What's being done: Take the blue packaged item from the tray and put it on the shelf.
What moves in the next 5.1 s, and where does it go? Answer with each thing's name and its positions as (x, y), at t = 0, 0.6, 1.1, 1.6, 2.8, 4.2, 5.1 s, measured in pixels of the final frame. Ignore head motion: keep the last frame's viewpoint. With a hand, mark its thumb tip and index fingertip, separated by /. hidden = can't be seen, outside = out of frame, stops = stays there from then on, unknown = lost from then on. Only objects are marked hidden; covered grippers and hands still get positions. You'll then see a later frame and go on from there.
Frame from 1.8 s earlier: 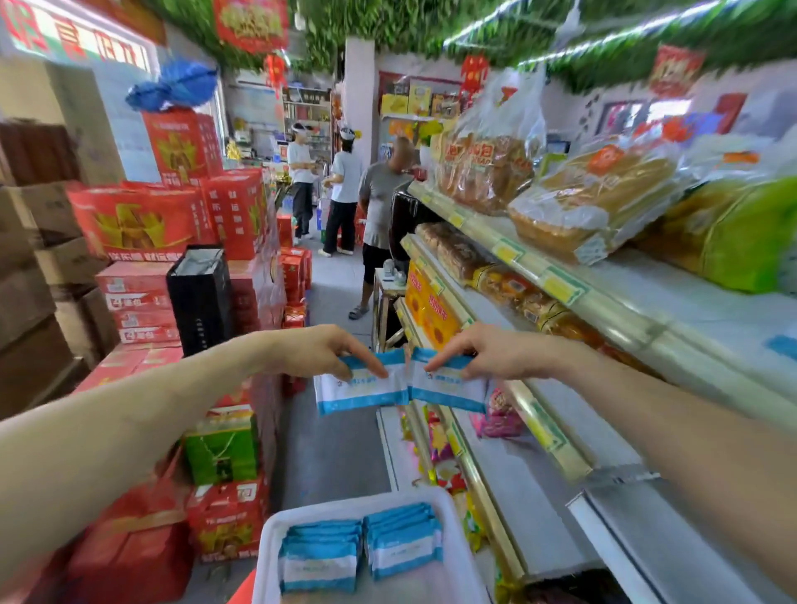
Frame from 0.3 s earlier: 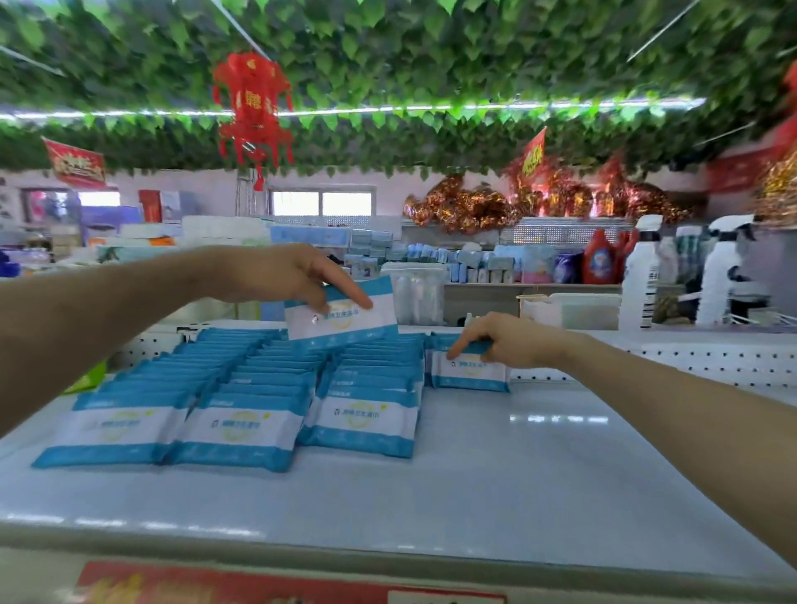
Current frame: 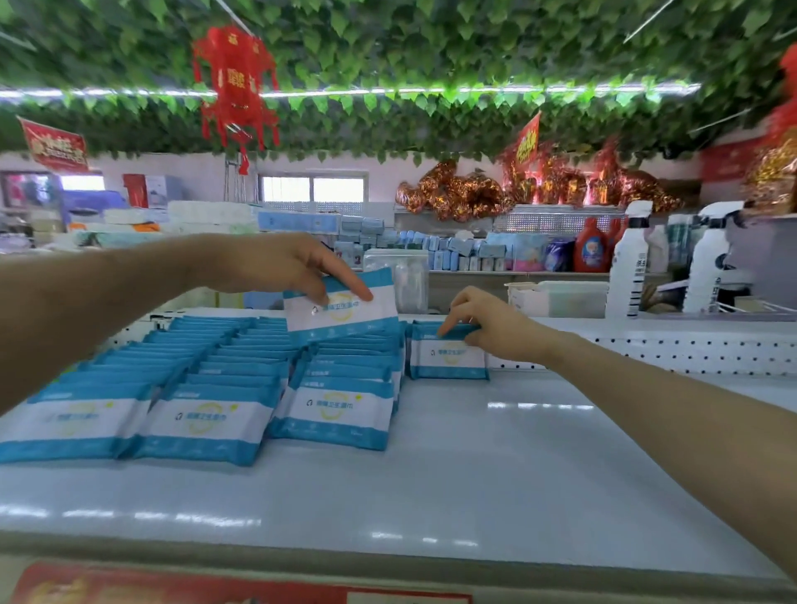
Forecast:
blue and white wipes pack: (341, 306) (450, 358) stops
left hand: (326, 296)/(366, 295) (435, 349)/(472, 353) (420, 336)/(455, 337) (191, 319)/(230, 311) unknown
right hand: (468, 342)/(442, 339) (548, 328)/(518, 327) (522, 319)/(493, 319) (312, 308)/(283, 309) outside outside outside

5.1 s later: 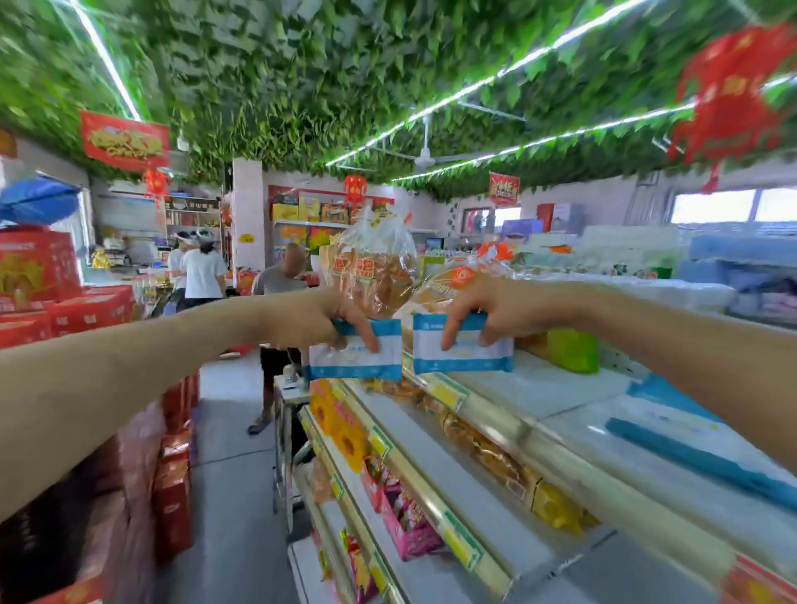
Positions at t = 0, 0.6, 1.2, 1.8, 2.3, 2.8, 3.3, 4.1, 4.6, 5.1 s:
blue and white wipes pack: (356, 350) outside outside outside outside outside stops
blue and white wipes pack: (463, 342) outside outside outside hidden hidden hidden hidden hidden hidden
left hand: (343, 340)/(379, 345) (779, 329)/outside outside outside outside outside (469, 360)/(472, 357) outside outside outside
right hand: (483, 345)/(445, 345) outside outside outside unknown

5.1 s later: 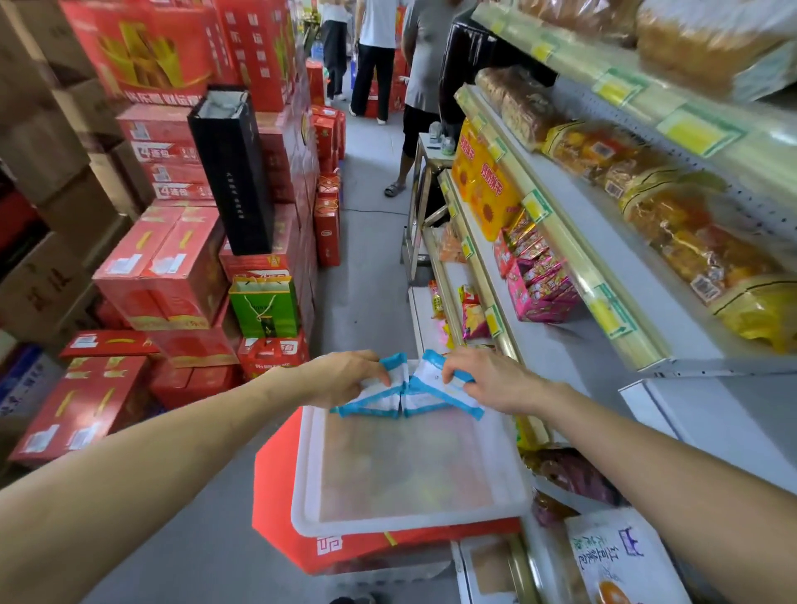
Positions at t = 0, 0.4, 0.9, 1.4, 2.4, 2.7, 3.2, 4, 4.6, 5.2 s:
blue and white wipes pack: (370, 387) (410, 246) outside hidden hidden hidden hidden hidden hidden hidden
blue and white wipes pack: (446, 385) (520, 265) outside hidden hidden hidden hidden hidden hidden hidden
left hand: (355, 383)/(388, 383) (392, 243)/(444, 239) outside unknown
right hand: (474, 384)/(448, 386) (539, 262)/(490, 251) outside unknown

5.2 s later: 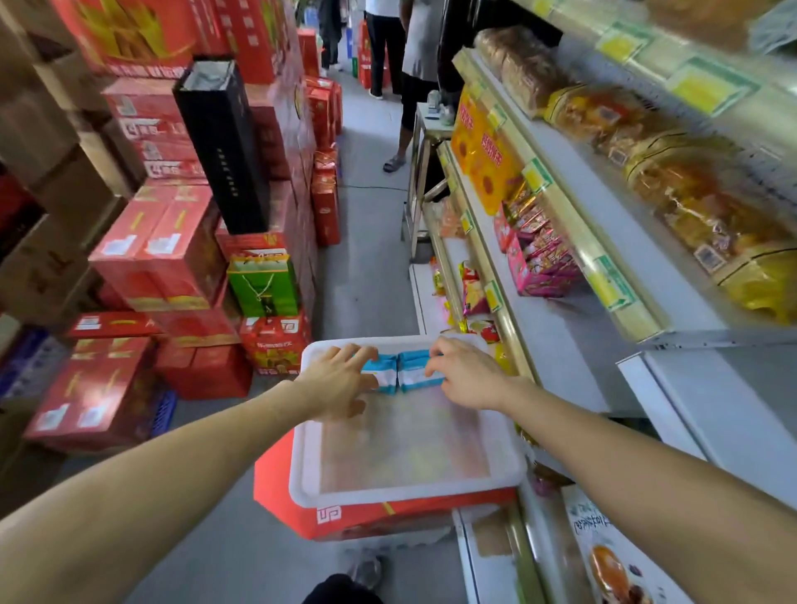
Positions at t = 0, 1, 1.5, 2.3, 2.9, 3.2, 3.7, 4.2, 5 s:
blue and white wipes pack: (366, 377) (361, 376) (364, 379) (465, 229) outside hidden hidden hidden hidden
blue and white wipes pack: (427, 374) (430, 374) (429, 379) (578, 258) hidden hidden hidden hidden hidden
left hand: (364, 407)/(377, 384) (356, 397)/(377, 386) (362, 394)/(390, 386) (444, 239)/(521, 236) outside unknown
right hand: (448, 381)/(428, 375) (448, 391)/(427, 386) (451, 393)/(428, 388) (601, 272)/(547, 231) unknown

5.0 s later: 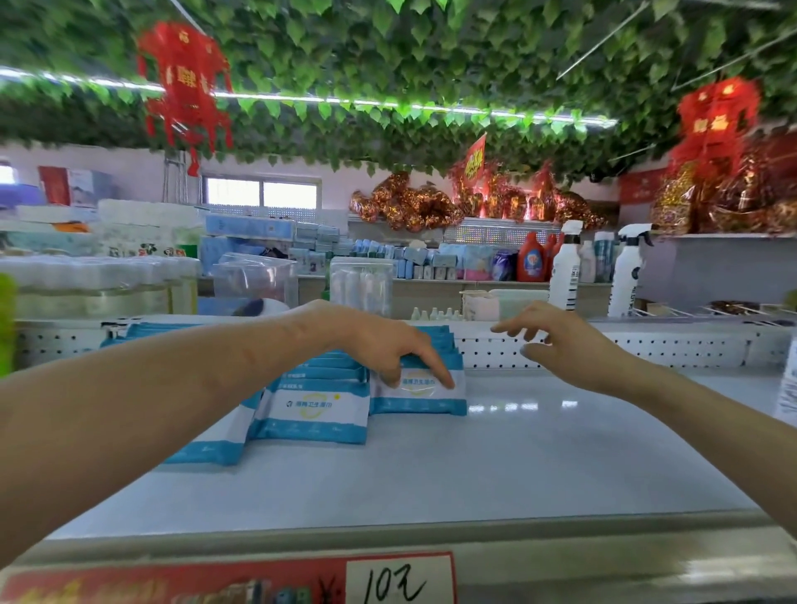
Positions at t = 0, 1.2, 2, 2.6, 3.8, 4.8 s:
blue and white wipes pack: hidden hidden hidden hidden outside (435, 387)
left hand: (396, 385)/(451, 383) outside unknown
right hand: (522, 347)/(494, 328) outside unknown

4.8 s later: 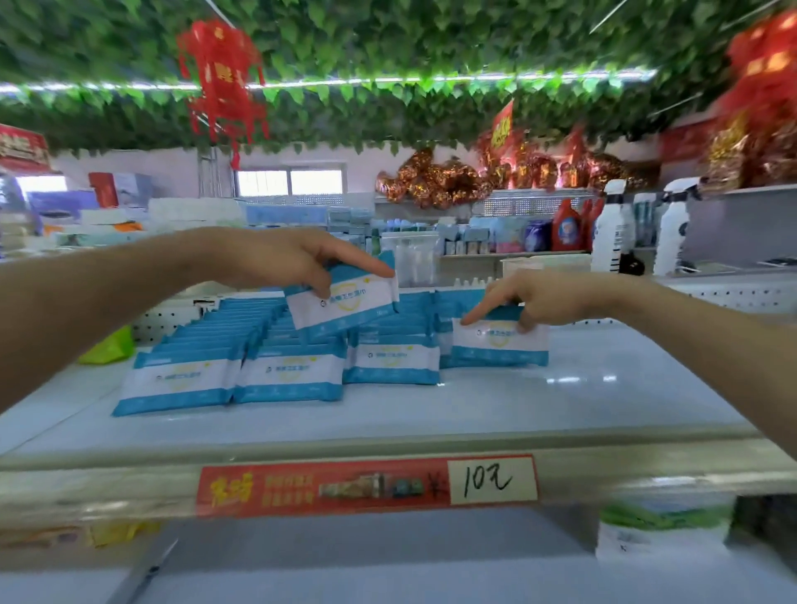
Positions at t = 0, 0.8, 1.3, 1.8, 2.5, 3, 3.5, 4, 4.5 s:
blue and white wipes pack: (342, 298) (404, 303) (483, 352) (489, 355) (485, 356) (482, 338) (483, 338) (483, 337) (482, 330)
blue and white wipes pack: (498, 336) (481, 350) hidden hidden hidden hidden hidden hidden hidden
left hand: (330, 293)/(391, 275) (389, 294)/(447, 278) (468, 344)/(525, 339) (472, 348)/(519, 337) (475, 371)/(469, 303) (471, 354)/(462, 297) (472, 353)/(467, 290) (473, 351)/(465, 295) (390, 353)/(387, 287)
right hand: (521, 331)/(463, 322) (518, 328)/(472, 304) (592, 322)/(556, 299) (592, 340)/(555, 320) (496, 376)/(490, 300) (489, 360)/(503, 285) (490, 354)/(499, 281) (491, 352)/(498, 285) (427, 367)/(433, 282)

